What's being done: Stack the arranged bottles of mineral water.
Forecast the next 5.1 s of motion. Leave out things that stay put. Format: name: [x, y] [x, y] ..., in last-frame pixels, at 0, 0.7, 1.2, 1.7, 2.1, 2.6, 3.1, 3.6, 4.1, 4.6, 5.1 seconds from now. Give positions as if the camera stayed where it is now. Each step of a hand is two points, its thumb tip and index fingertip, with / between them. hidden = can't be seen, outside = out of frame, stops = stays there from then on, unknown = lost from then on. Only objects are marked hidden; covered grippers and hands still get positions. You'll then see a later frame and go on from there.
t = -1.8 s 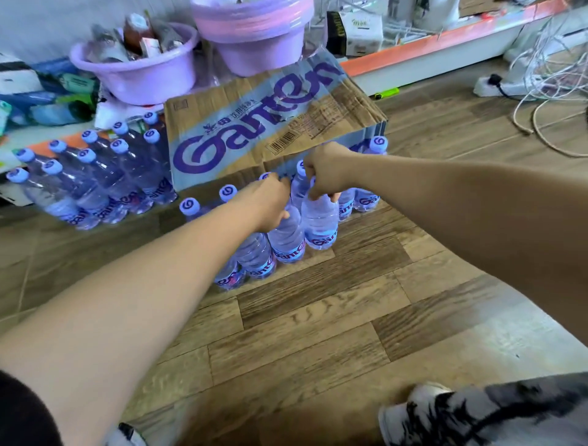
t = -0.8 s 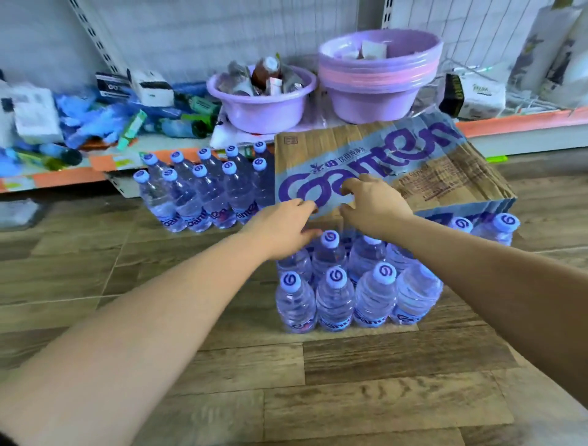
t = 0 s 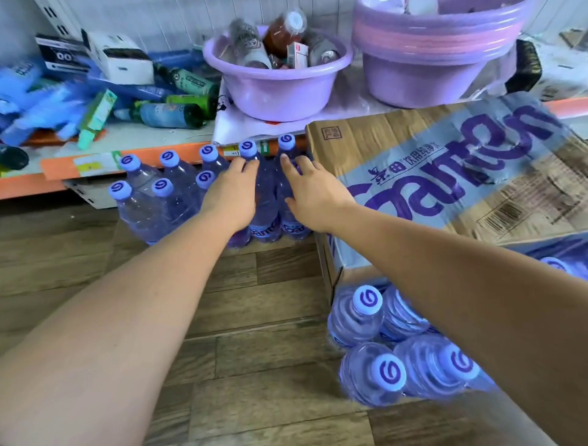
Ganten water bottle: [263, 204] [255, 267] [266, 168] outside outside outside outside outside stops
Ganten water bottle: [292, 204] [296, 256] [384, 201] hidden hidden outside outside outside stops
Ganten water bottle: [175, 207] [175, 207] [175, 207] [175, 207] [175, 207] [175, 207] [175, 207] [175, 207] [175, 207] [188, 223] [187, 276]
Ganten water bottle: [206, 184] [206, 184] [206, 184] [206, 184] [206, 184] [206, 184] [206, 184] [206, 184] [206, 184] [220, 219] [218, 274]
left hand: [245, 194]/[253, 158] [249, 222]/[244, 211] [276, 42]/[248, 43] unknown
right hand: [288, 191]/[285, 149] [283, 217]/[286, 205] [353, 94]/[368, 77] unknown

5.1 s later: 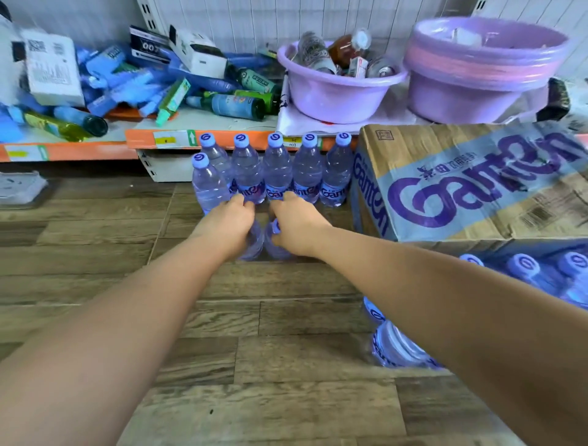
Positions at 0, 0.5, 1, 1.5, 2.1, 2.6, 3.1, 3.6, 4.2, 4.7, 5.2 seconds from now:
Ganten water bottle: [248, 239] [299, 383] [393, 409] [420, 396] [421, 396] [417, 394] [420, 400] [417, 395] stops
Ganten water bottle: [278, 239] [357, 387] [462, 422] [488, 405] [481, 401] [488, 410] [494, 402] stops
Ganten water bottle: [210, 185] [210, 185] [210, 185] [210, 185] [210, 185] [210, 185] [210, 185] [210, 185] [210, 185] [216, 193] [204, 202]
Ganten water bottle: [217, 156] [217, 156] [217, 156] [217, 156] [217, 156] [217, 156] [217, 156] [217, 156] [217, 156] [205, 151] [217, 182]
left hand: [244, 225]/[242, 210] [317, 365]/[307, 336] [420, 412]/[420, 391] [458, 393]/[449, 377] [463, 400]/[457, 378] [468, 411]/[457, 372] [498, 407]/[464, 356] [253, 225]/[245, 202] [205, 168]/[201, 136] [200, 163]/[206, 153] [180, 187]/[186, 178]
right hand: [278, 232]/[277, 220] [353, 366]/[368, 363] [476, 415]/[472, 391] [506, 401]/[496, 367] [509, 409]/[494, 375] [509, 402]/[522, 389] [478, 389]/[483, 365] [319, 238]/[322, 230] [231, 164]/[206, 133] [214, 154]/[194, 132] [212, 174]/[204, 168]

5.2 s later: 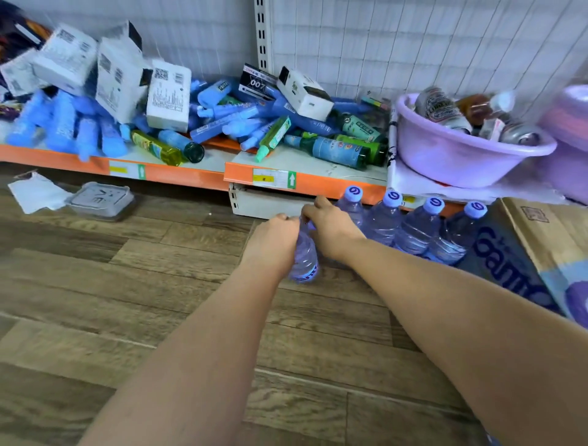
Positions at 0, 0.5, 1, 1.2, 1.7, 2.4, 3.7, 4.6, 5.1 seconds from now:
Ganten water bottle: [303, 257] [281, 354] outside hidden hidden outside outside hidden hidden
Ganten water bottle: [317, 235] [337, 335] outside hidden hidden outside outside hidden hidden
Ganten water bottle: [418, 228] [418, 228] [418, 228] [418, 228] [418, 228] [418, 228] [418, 228] [418, 228] [426, 241]
Ganten water bottle: [456, 235] [456, 235] [456, 235] [456, 235] [456, 235] [456, 235] [456, 235] [456, 235] [456, 246]
left hand: [285, 240]/[291, 229] [270, 327]/[278, 307] unknown
right hand: [315, 226]/[306, 218] [356, 310]/[339, 293] unknown

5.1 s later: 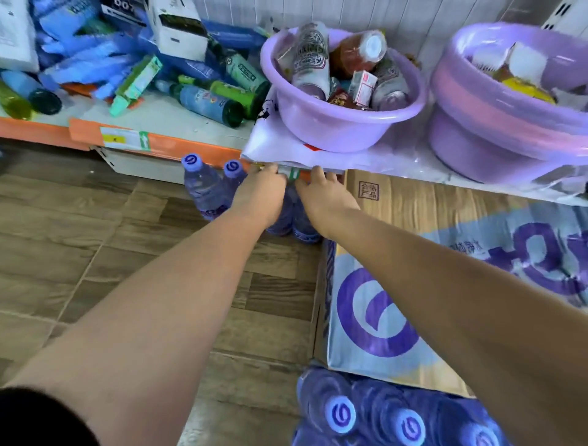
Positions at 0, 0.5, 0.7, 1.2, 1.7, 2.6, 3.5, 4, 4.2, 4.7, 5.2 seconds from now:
Ganten water bottle: [281, 211] [250, 289] [237, 327] hidden hidden outside outside outside stops
Ganten water bottle: [306, 219] [295, 301] [305, 352] hidden hidden outside outside outside stops
Ganten water bottle: [205, 187] [205, 187] [205, 187] [205, 187] [205, 187] [205, 187] [205, 187] [205, 187] [205, 187] [205, 187] [203, 202]
Ganten water bottle: [233, 180] [233, 180] [233, 180] [233, 180] [233, 180] [233, 180] [233, 180] [233, 180] [233, 180] [233, 180] [236, 203]
left hand: [270, 197]/[277, 180] [237, 255]/[240, 234] [241, 289]/[228, 257] unknown
right hand: [321, 203]/[303, 181] [292, 265]/[278, 245] [296, 304]/[286, 279] unknown

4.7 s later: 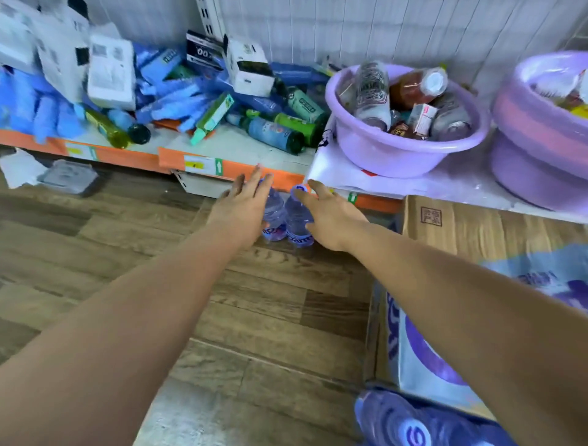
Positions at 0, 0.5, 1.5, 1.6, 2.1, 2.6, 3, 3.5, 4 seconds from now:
Ganten water bottle: [273, 217] [268, 221] outside outside outside outside outside outside outside
Ganten water bottle: [299, 218] [296, 222] outside outside outside outside outside outside outside
left hand: [266, 217]/[267, 167] [254, 209]/[258, 195] outside outside outside outside outside outside outside
right hand: [313, 219]/[295, 184] [290, 208]/[289, 193] outside outside outside outside outside outside outside

